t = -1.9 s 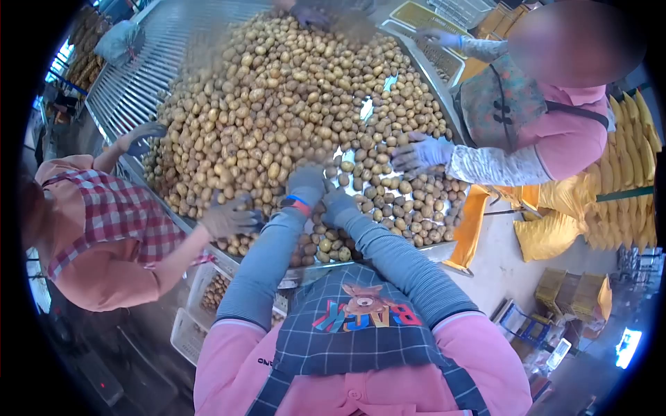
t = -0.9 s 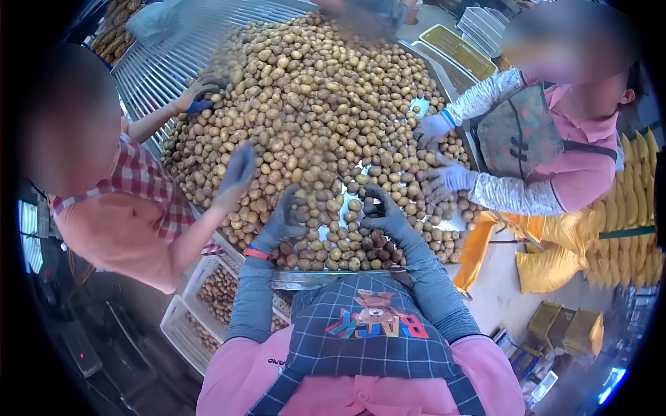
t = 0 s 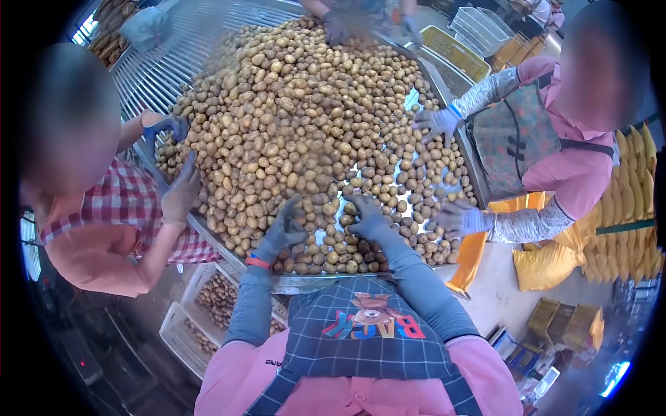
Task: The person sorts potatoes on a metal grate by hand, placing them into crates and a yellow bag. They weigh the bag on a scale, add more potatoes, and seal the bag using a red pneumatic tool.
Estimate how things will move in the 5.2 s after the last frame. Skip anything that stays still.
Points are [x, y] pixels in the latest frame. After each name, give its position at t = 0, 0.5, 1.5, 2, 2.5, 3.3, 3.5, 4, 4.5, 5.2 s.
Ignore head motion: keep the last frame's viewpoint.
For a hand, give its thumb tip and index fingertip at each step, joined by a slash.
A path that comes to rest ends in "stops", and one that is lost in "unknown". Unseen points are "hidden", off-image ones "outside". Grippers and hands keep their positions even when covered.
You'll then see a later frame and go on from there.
left hand: [306, 236]/[299, 200] [318, 252]/[318, 241] [314, 229]/[337, 222] [210, 320]/[210, 312] [204, 334]/[200, 327] [279, 217]/[274, 209] [336, 238]/[331, 227] [285, 230]/[287, 228] [344, 244]/[351, 230] [331, 206]/[330, 192]
right hand: [352, 226]/[346, 196] [352, 223]/[347, 208] [322, 248]/[320, 231] [359, 249]/[355, 244] [368, 236]/[357, 223] [398, 260]/[392, 246] [395, 222]/[398, 215] [363, 152]/[363, 145] [361, 221]/[358, 209] [353, 237]/[351, 226]

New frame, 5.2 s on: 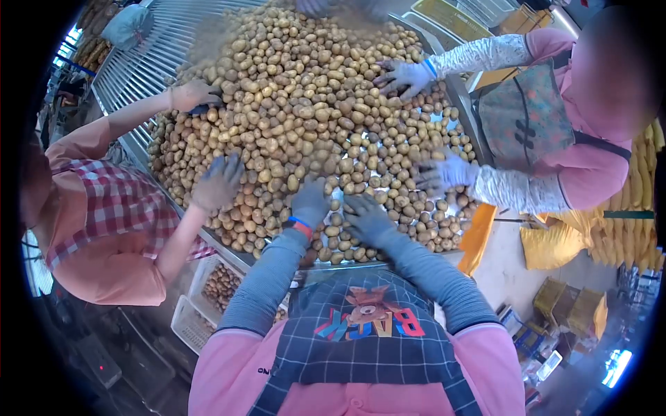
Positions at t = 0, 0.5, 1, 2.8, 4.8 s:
handful of potatoes: [320, 249] [311, 251] [293, 252] hidden hidden
left hand: [326, 196]/[324, 181] [301, 241]/[313, 236] [287, 242]/[301, 225] [268, 255]/[253, 238] [235, 189]/[235, 174]
right hand: [350, 228]/[348, 216] [339, 171]/[338, 156] [322, 221]/[329, 208] [388, 216]/[385, 198] [504, 226]/[507, 190]

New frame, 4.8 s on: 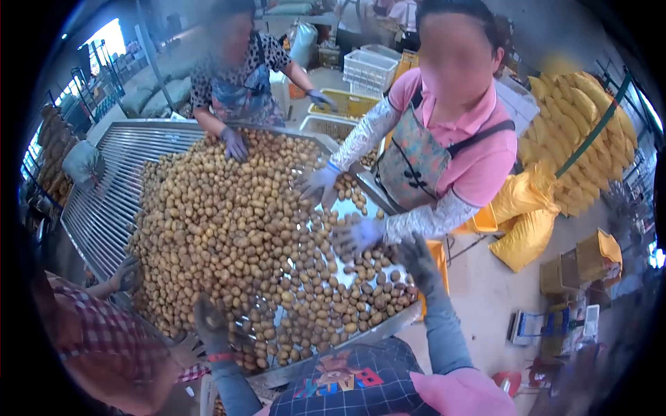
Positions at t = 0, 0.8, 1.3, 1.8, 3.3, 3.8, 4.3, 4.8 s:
handful of potatoes: [211, 320] hidden hidden hidden [208, 340] [236, 334] [251, 332] [251, 341]
left hand: [207, 311]/[204, 300] [238, 325]/[212, 291] [230, 327]/[210, 294] [239, 315]/[244, 300] [219, 342]/[187, 299] [252, 347]/[237, 298] [228, 327]/[230, 289] [231, 341]/[226, 300]
right hand: [419, 263]/[415, 234] [430, 261]/[408, 241] [421, 262]/[399, 242] [397, 265]/[375, 255] [453, 297]/[451, 243] [450, 303]/[435, 257] [441, 275]/[431, 250] [445, 271]/[434, 247]

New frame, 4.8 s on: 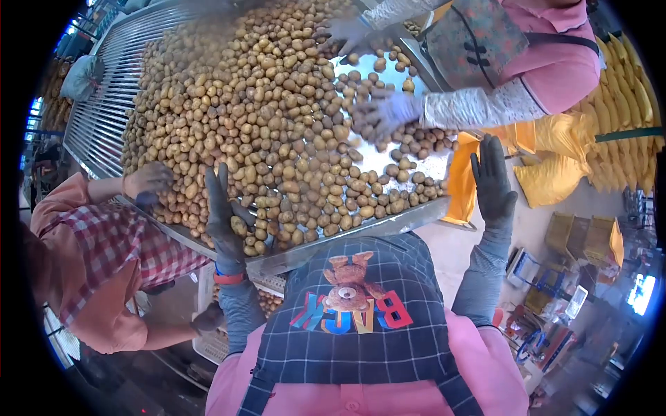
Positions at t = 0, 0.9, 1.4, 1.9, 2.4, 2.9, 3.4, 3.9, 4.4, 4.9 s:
handful of potatoes: [238, 226] [274, 276] [287, 293] [232, 354] hidden hidden hidden hidden hidden hidden
left hand: [208, 228]/[212, 168] [296, 242]/[294, 232] [278, 279]/[278, 263] [235, 347]/[234, 357] [236, 231]/[210, 224] [256, 178]/[238, 171] [237, 224]/[211, 215] [260, 230]/[238, 219] [227, 166]/[214, 158] [295, 219]/[284, 202]
right hand: [509, 171]/[492, 138] [308, 202]/[302, 186] [260, 155]/[260, 144] [337, 200]/[325, 185] [330, 232]/[315, 221] [364, 212]/[357, 203] [360, 183]/[356, 162] [345, 211]/[330, 199] [345, 207]/[331, 188] [281, 175]/[277, 164]

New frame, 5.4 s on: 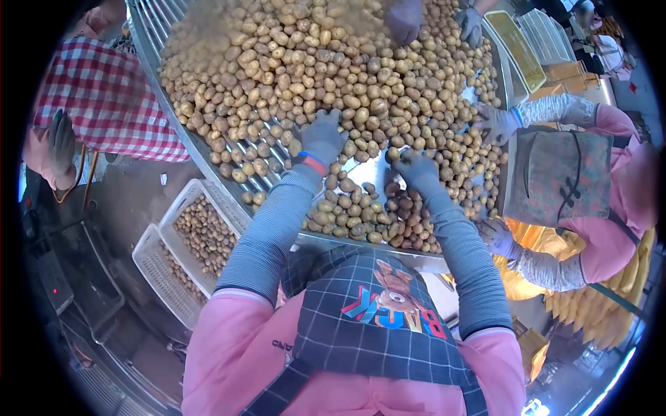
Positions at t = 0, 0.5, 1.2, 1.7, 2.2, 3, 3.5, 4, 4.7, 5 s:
handful of potatoes: hidden [244, 189] [291, 166] [281, 206] [303, 221] [214, 247] hidden hidden hidden hidden
left hand: [345, 135]/[338, 122] [256, 186]/[255, 173] [295, 151]/[298, 139] [273, 193]/[288, 181] [326, 225]/[324, 202] [195, 249]/[202, 250] [200, 280]/[196, 280] [220, 275]/[213, 268] [226, 148]/[204, 129] [315, 168]/[293, 141]
right hand: [391, 163]/[396, 159] [398, 161]/[402, 153] [405, 174]/[406, 169] [352, 159]/[350, 153] [337, 197]/[339, 177] [289, 163]/[287, 156] [298, 172]/[300, 160] [376, 202]/[363, 183] [369, 230]/[363, 219] [394, 250]/[393, 238]

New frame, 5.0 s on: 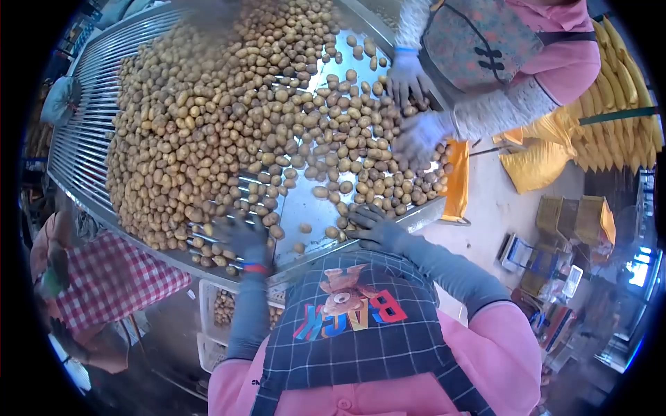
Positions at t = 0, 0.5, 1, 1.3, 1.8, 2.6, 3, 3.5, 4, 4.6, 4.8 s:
handful of potatoes: hidden hidden hidden [270, 235] [271, 248] [273, 270] [208, 283] [241, 264] [245, 384] hidden hidden
left hand: [257, 216]/[226, 210] [183, 164]/[165, 164] [313, 242]/[307, 226] [252, 234]/[262, 222] [279, 239]/[271, 229] [263, 256]/[269, 239] [193, 276]/[199, 266] [224, 270]/[230, 252] [266, 391]/[264, 387] [229, 284]/[205, 283] [199, 198]/[181, 186]
right hand: [361, 236]/[352, 227] [402, 190]/[399, 182] [345, 149]/[343, 135] [346, 218]/[330, 203] [328, 220]/[303, 216] [288, 207]/[290, 193] [299, 177]/[304, 170] [314, 219]/[302, 208] [283, 187]/[281, 174] [301, 233]/[285, 224] [333, 201]/[322, 184]

